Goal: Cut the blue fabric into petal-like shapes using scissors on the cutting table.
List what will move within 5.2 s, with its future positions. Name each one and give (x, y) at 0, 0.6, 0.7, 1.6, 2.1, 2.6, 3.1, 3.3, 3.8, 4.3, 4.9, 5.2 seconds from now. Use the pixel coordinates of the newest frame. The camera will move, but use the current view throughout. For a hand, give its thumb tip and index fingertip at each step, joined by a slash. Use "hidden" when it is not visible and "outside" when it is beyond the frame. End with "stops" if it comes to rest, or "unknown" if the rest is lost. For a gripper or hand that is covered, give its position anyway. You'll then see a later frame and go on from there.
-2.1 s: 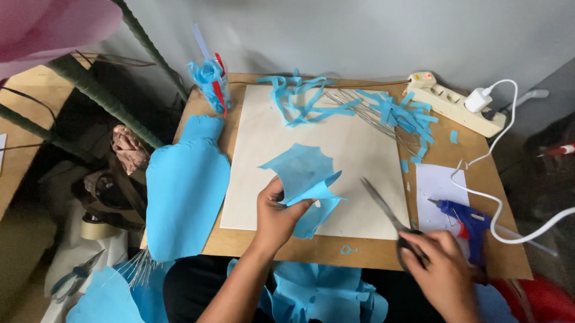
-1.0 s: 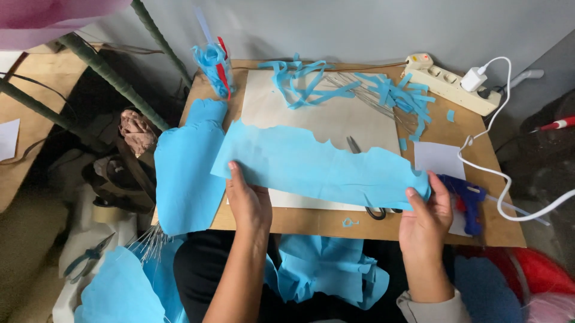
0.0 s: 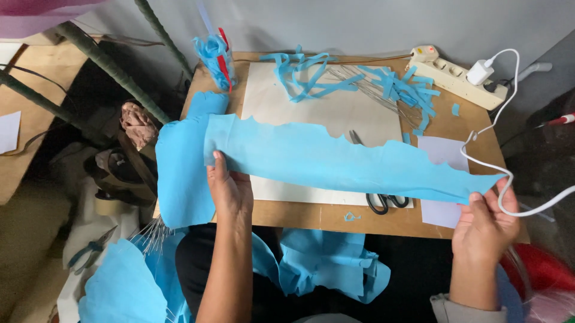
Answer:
blue fabric strip with jagged edge: (341, 163) (335, 177) (335, 177) (339, 190) (304, 195) (330, 220) (331, 221) (332, 220) (327, 240) (346, 248) (362, 234) (359, 235)
left hand: (214, 152)/(216, 141) (258, 151)/(221, 135) (320, 174)/(314, 154) (385, 234)/(385, 234) (346, 225)/(330, 226) (307, 194)/(311, 191) (303, 180)/(300, 188) (308, 182)/(310, 185) (345, 215)/(342, 214) (342, 231)/(334, 238) (328, 234)/(308, 248) (312, 257)/(278, 261)
right hand: (472, 198)/(501, 177) (433, 209)/(454, 187) (421, 210)/(442, 185) (408, 217)/(431, 178) (356, 228)/(350, 219) (338, 212)/(360, 227) (340, 212)/(354, 212) (336, 211)/(354, 222) (340, 213)/(340, 208) (358, 194)/(355, 195) (423, 168)/(419, 170) (440, 165)/(437, 169)

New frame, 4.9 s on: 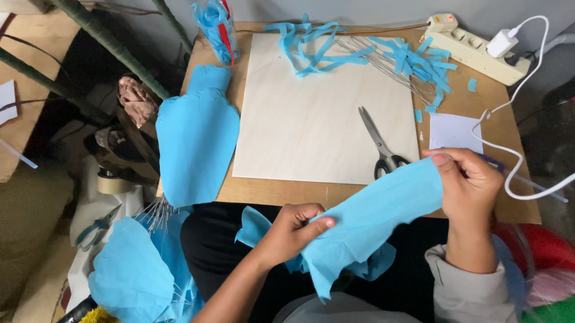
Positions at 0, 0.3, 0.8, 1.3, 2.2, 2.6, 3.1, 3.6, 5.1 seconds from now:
blue fabric strip with jagged edge: (368, 220) (366, 221) (352, 215) (335, 181) (324, 185) (334, 175) (338, 195) (317, 200) (351, 178)
left hand: (333, 220)/(312, 234) (316, 243)/(281, 246) (228, 251)/(209, 255) (218, 177)/(217, 186) (286, 169)/(283, 178) (321, 189)/(322, 185) (324, 189)/(315, 181) (252, 166)/(247, 168) (286, 153)/(284, 155)
right hand: (435, 151)/(432, 152) (454, 148)/(450, 151) (502, 143)/(501, 147) (463, 145)/(474, 159) (353, 178)/(358, 194) (330, 183)/(331, 191) (350, 195)/(359, 180) (378, 190)/(394, 200) (423, 162)/(425, 161)

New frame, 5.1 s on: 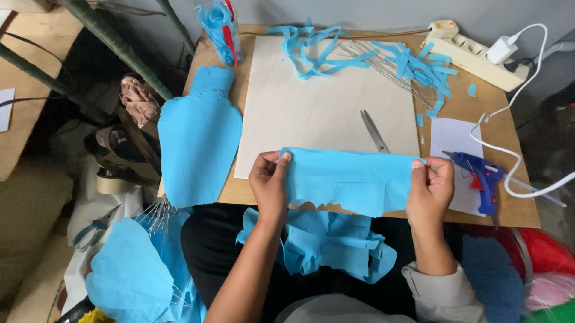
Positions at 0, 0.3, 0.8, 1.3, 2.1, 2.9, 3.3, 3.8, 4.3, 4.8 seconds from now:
blue fabric strip with jagged edge: (350, 179) (328, 174) (320, 179) (318, 182) (317, 186) (314, 182) (309, 173) (305, 154) (299, 157) (300, 153)
left hand: (286, 154)/(285, 156) (289, 125)/(284, 124) (308, 124)/(304, 119) (322, 146)/(312, 132) (338, 173)/(330, 132) (333, 176)/(318, 129) (323, 161)/(318, 129) (306, 157)/(312, 123) (316, 131)/(307, 124) (313, 139)/(301, 128)
right hand: (421, 164)/(424, 164) (383, 188)/(386, 186) (354, 212)/(354, 200) (347, 217)/(336, 210) (356, 203)/(341, 201) (345, 192)/(334, 195) (325, 167)/(325, 162) (319, 142)/(323, 139) (320, 137)/(322, 129) (314, 135)/(323, 128)

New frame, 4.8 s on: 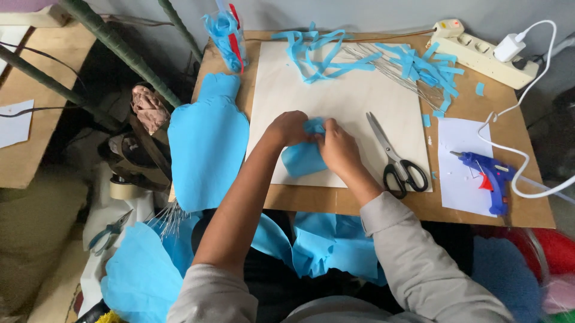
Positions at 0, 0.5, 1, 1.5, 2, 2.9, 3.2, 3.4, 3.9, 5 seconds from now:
blue fabric strip with jagged edge: (304, 154) (337, 191) (372, 214) (383, 221) (374, 212) (372, 210) (360, 200) (358, 200) (361, 207) (371, 203)
left hand: (316, 141)/(305, 130) (336, 162)/(337, 163) (361, 183)/(358, 179) (371, 186)/(371, 184) (376, 192)/(378, 186) (360, 185)/(364, 181) (340, 176)/(348, 175) (333, 180)/(341, 179) (332, 180)/(340, 177) (339, 165)/(348, 171)
right hand: (317, 136)/(326, 130) (355, 170)/(356, 166) (386, 187)/(382, 186) (386, 194)/(391, 191) (380, 194)/(381, 194) (387, 200)/(395, 194) (392, 202)/(405, 199) (388, 205)/(403, 198) (396, 196)/(406, 193) (411, 209)/(401, 217)

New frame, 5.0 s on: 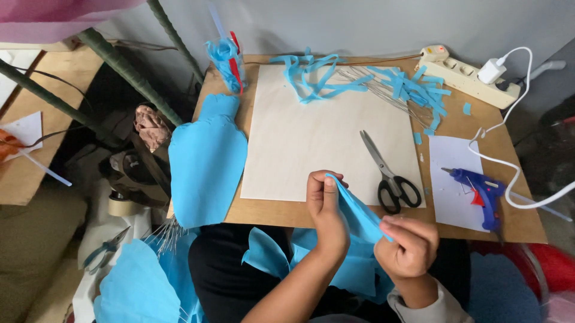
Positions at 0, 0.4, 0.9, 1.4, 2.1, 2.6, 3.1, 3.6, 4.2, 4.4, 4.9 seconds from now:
blue fabric strip with jagged edge: (359, 214) (363, 210) (356, 211) (350, 222) (349, 215) (357, 231) (366, 238) (369, 226) (376, 211) (379, 214) (379, 221)
left hand: (329, 178)/(338, 184) (322, 186)/(330, 185) (328, 186)/(334, 191) (316, 202)/(327, 203) (329, 182)/(340, 186) (351, 197)/(358, 207) (370, 220)/(379, 226) (367, 211)/(373, 204) (358, 202)/(356, 201) (360, 206)/(360, 209) (361, 224)/(365, 224)
right hand: (397, 220)/(388, 227) (395, 207)/(397, 203) (357, 206)/(362, 213) (353, 224)/(366, 217) (365, 232)/(366, 229) (370, 233)/(371, 226) (370, 243)/(397, 208) (379, 229)/(378, 212) (367, 218)/(380, 203) (365, 225)/(409, 209) (377, 227)/(397, 223)

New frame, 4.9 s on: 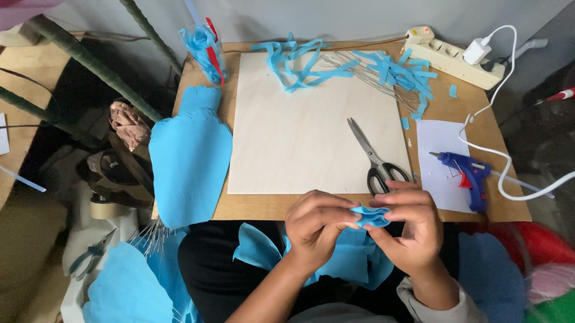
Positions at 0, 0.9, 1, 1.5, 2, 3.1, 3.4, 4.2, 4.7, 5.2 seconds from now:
blue fabric strip with jagged edge: (371, 216) (369, 211) (364, 208) (357, 208) (361, 212) (359, 211) (359, 211) (352, 221) (352, 227) (307, 192)
left hand: (352, 221)/(357, 221) (358, 215)/(361, 213) (352, 208)/(358, 207) (352, 203)/(356, 203) (348, 208)/(349, 209) (363, 208)/(353, 206) (356, 205)/(346, 206) (362, 202)/(352, 209) (370, 213)/(362, 217) (308, 176)/(307, 181)
right hand: (370, 222)/(389, 217) (368, 214)/(374, 208) (359, 216)/(370, 211) (354, 213)/(375, 217) (362, 220)/(377, 201) (364, 210)/(369, 201) (364, 210)/(375, 198) (366, 196)/(371, 177) (360, 190)/(366, 204) (380, 179)/(389, 161)

